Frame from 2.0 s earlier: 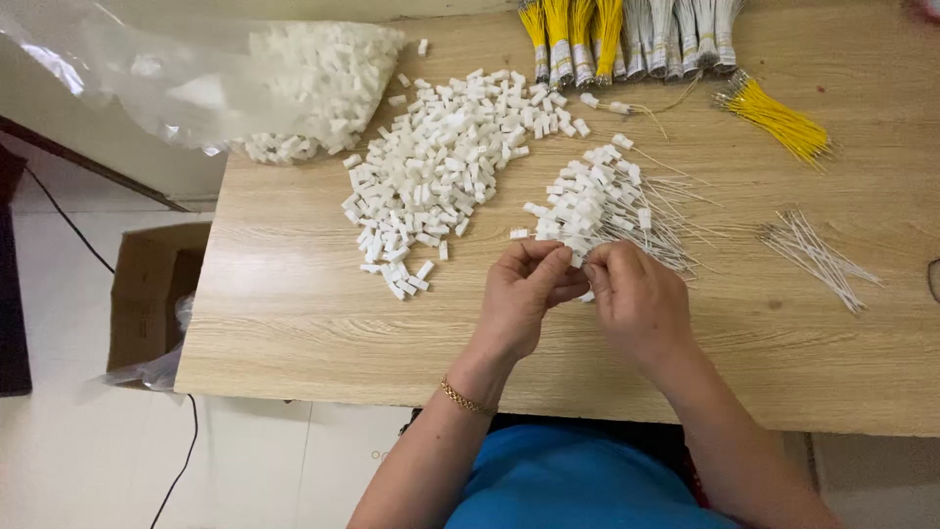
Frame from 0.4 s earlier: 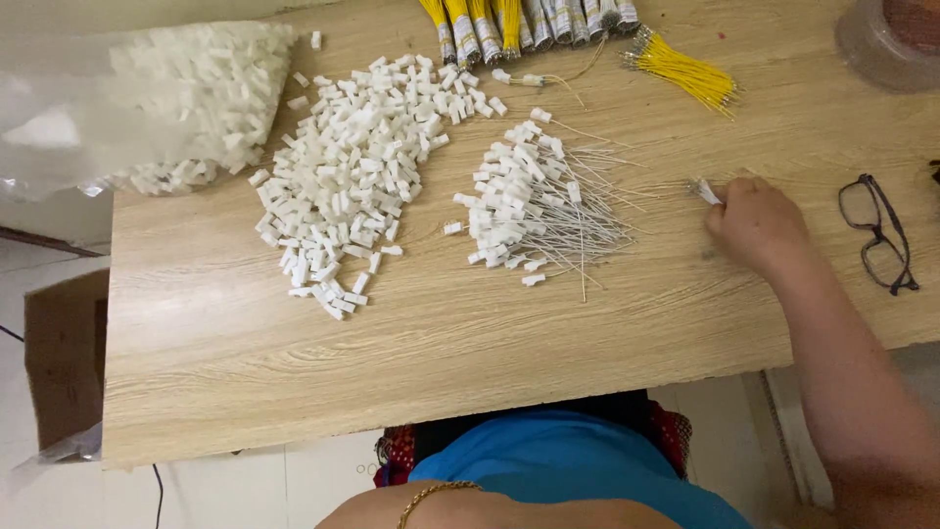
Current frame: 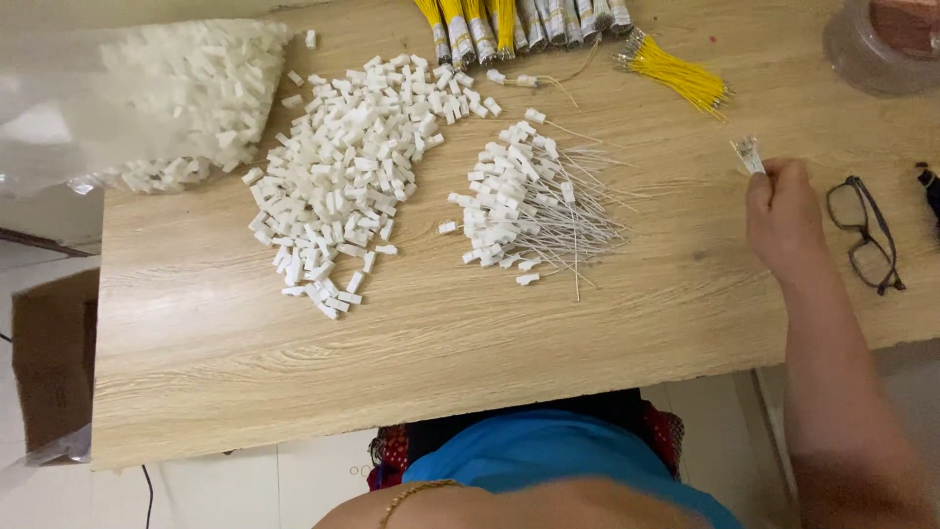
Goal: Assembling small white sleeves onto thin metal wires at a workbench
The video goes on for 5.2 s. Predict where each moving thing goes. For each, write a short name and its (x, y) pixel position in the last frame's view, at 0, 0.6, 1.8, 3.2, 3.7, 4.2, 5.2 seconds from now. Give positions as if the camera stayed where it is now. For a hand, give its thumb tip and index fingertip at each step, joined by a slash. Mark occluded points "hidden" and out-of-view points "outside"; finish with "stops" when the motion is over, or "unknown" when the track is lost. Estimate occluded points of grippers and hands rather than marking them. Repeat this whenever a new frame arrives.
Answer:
bundle of thin white wires: (750, 159) (529, 276) (537, 269) (537, 265) (531, 269) (587, 212) (551, 257)
left hand: outside/(611, 528) (488, 275)/(492, 253) (448, 257)/(448, 241) (500, 274)/(499, 254) (503, 272)/(504, 259) (502, 237)/(506, 227) (442, 261)/(450, 243)
right hand: (753, 176)/(755, 187) (554, 288)/(553, 292) (522, 266)/(537, 286) (529, 271)/(535, 275) (527, 273)/(529, 274) (581, 207)/(572, 222) (528, 257)/(527, 263)

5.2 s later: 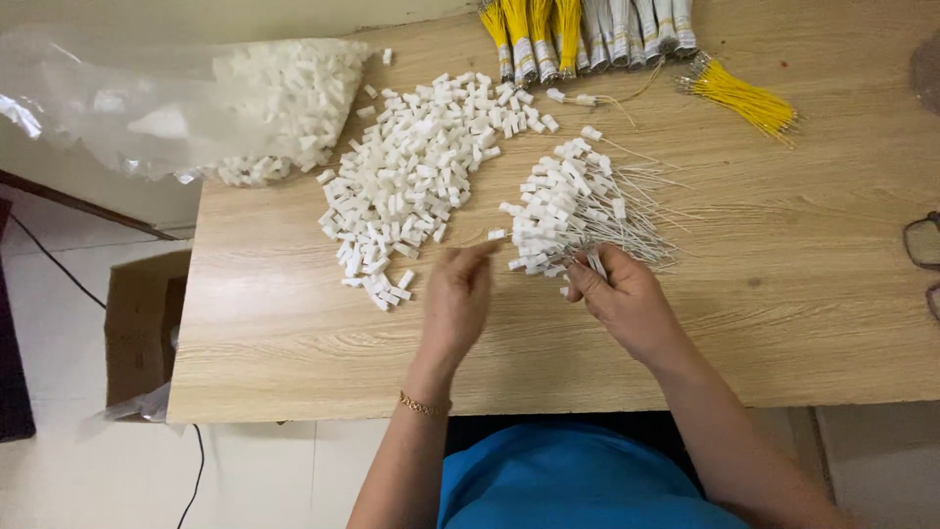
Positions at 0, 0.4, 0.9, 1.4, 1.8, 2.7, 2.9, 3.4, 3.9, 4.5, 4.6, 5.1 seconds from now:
bundle of thin white wires: (593, 262) (601, 269) (607, 260) (606, 264) (594, 271) (591, 273) (594, 269) (587, 270) (581, 262) (664, 196) (679, 207) (627, 260)
white plastic sleeve: hidden (564, 271) (561, 269) (564, 268) (543, 261) (554, 264) (556, 264) (558, 260) (559, 255) hidden hidden hidden
left hand: (488, 264)/(498, 248) (561, 264)/(560, 259) (551, 261)/(554, 262) (553, 257)/(554, 258) (522, 246)/(535, 240) (543, 258)/(538, 251) (548, 261)/(544, 254) (553, 257)/(548, 251) (557, 250)/(550, 241) (477, 259)/(443, 235) (478, 259)/(449, 243) (466, 253)/(443, 241)
right hand: (572, 265)/(570, 271) (574, 271)/(578, 278) (582, 258)/(580, 271) (575, 265)/(579, 266) (570, 267)/(576, 274) (571, 279)/(590, 283) (573, 275)/(590, 278) (577, 277)/(585, 271) (575, 268)/(580, 259) (661, 208)/(652, 211) (673, 217)/(670, 224) (614, 266)/(610, 260)

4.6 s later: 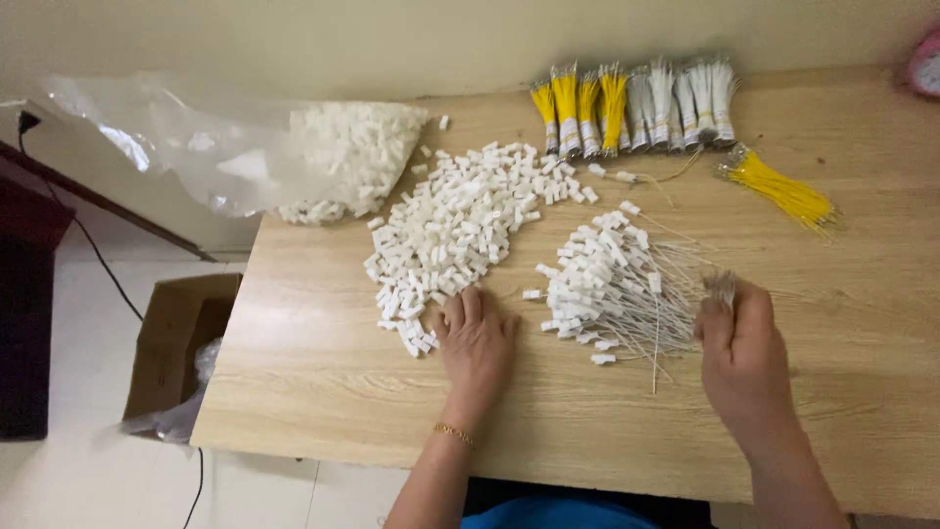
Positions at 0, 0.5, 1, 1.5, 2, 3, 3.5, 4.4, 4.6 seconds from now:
bundle of thin white wires: (721, 292) (666, 338) (651, 347) (655, 351) (630, 348) (641, 338) (614, 349) (628, 355) (635, 351)
white plastic sleeve: hidden hidden (513, 289) (513, 289) (513, 289) (526, 296) (588, 342) (571, 335) (576, 345)
left hand: (515, 319)/(488, 300) (503, 312)/(482, 297) (513, 312)/(495, 291) (512, 323)/(519, 305) (595, 351)/(593, 345) (526, 306)/(519, 295) (579, 347)/(577, 333) (566, 346)/(569, 326) (573, 353)/(575, 334)
right hand: (715, 301)/(712, 307) (653, 343)/(649, 335) (635, 353)/(636, 345) (639, 358)/(640, 353) (619, 358)/(612, 353) (622, 336)/(617, 355) (600, 357)/(601, 361) (605, 348)/(606, 361) (613, 349)/(614, 361)

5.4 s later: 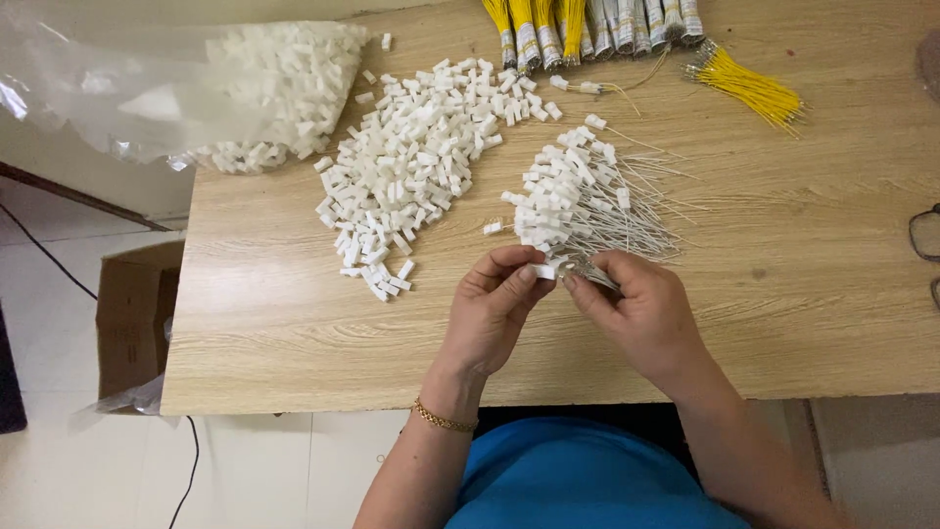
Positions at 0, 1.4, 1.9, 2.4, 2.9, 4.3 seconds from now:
bundle of thin white wires: (592, 272) (730, 202) (586, 260) (593, 273) (597, 265) (578, 278)
white plastic sleeve: (542, 270) (509, 229) hidden hidden hidden hidden
white plastic sleeve: hidden hidden hidden (565, 270) (559, 273) (547, 260)
left hand: (531, 270)/(530, 253) (517, 226)/(510, 214) (427, 261)/(426, 251) (557, 269)/(558, 260) (548, 266)/(549, 258) (534, 256)/(532, 247)
right hand: (574, 282)/(582, 280) (709, 206)/(699, 202) (575, 267)/(577, 276) (570, 274)/(577, 281) (565, 267)/(569, 267) (567, 280)/(571, 268)

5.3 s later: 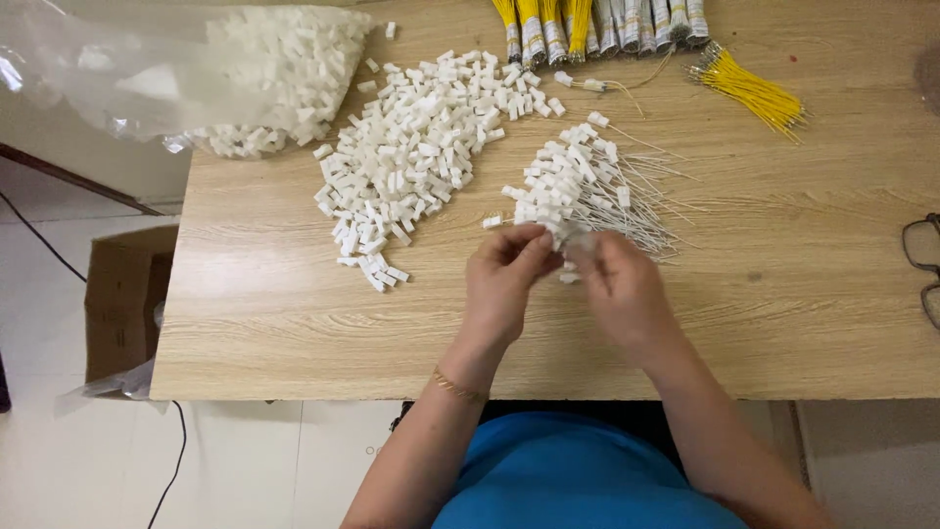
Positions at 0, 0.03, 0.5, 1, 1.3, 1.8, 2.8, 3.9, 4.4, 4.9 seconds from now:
bundle of thin white wires: (582, 245) (592, 239) (688, 210) (632, 231) (628, 248) (603, 266) (595, 261) (601, 261) (583, 273) (580, 277)
white plastic sleeve: hidden hidden hidden hidden hidden hidden (557, 272) (538, 269) (531, 270) (536, 276)
white plastic sleeve: hidden hidden hidden (404, 265) (457, 249) stops
left hand: (550, 237)/(542, 231) (551, 233)/(543, 226) (452, 255)/(440, 227) (450, 295)/(435, 258) (466, 276)/(447, 254) (469, 267)/(470, 259) (545, 266)/(554, 268) (522, 257)/(537, 261) (511, 247)/(531, 262) (520, 254)/(532, 268)
right hand: (582, 249)/(581, 249) (591, 240)/(588, 244) (675, 217)/(671, 230) (626, 241)/(624, 240) (617, 256)/(613, 261) (583, 270)/(584, 278) (576, 263)/(571, 275) (572, 261)/(571, 263) (568, 283)/(576, 285) (559, 286)/(569, 288)

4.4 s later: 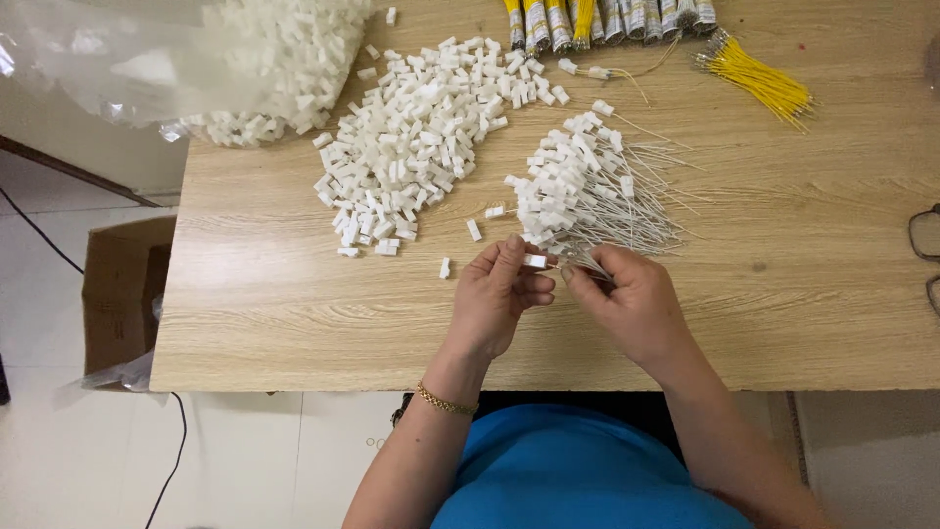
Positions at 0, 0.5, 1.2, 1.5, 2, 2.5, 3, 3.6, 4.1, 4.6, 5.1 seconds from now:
bundle of thin white wires: (587, 263) (584, 266) (575, 264) (577, 229) (645, 179) (594, 234) (599, 233) (605, 241) (592, 246) (582, 250) (573, 243)
white plastic sleeve: (473, 229) (473, 229) (473, 229) (492, 233) (526, 240) (564, 248) (559, 247) (535, 237) (538, 239) stops
left hand: (514, 236)/(534, 252) (523, 243)/(536, 258) (536, 247)/(539, 262) (511, 218)/(506, 217) (475, 230)/(467, 223) (556, 246)/(555, 234) (546, 240)/(549, 242) (524, 237)/(536, 215) (526, 242)/(533, 217) (533, 247)/(539, 226) (541, 242)/(545, 225)
right hand: (572, 272)/(580, 275) (564, 275)/(573, 278) (570, 270)/(574, 272) (572, 243)/(582, 252) (635, 186)/(625, 178) (580, 239)/(577, 255) (578, 240)/(576, 256) (575, 248)/(577, 242) (564, 255)/(573, 249) (557, 254)/(570, 249) (572, 249)/(576, 243)

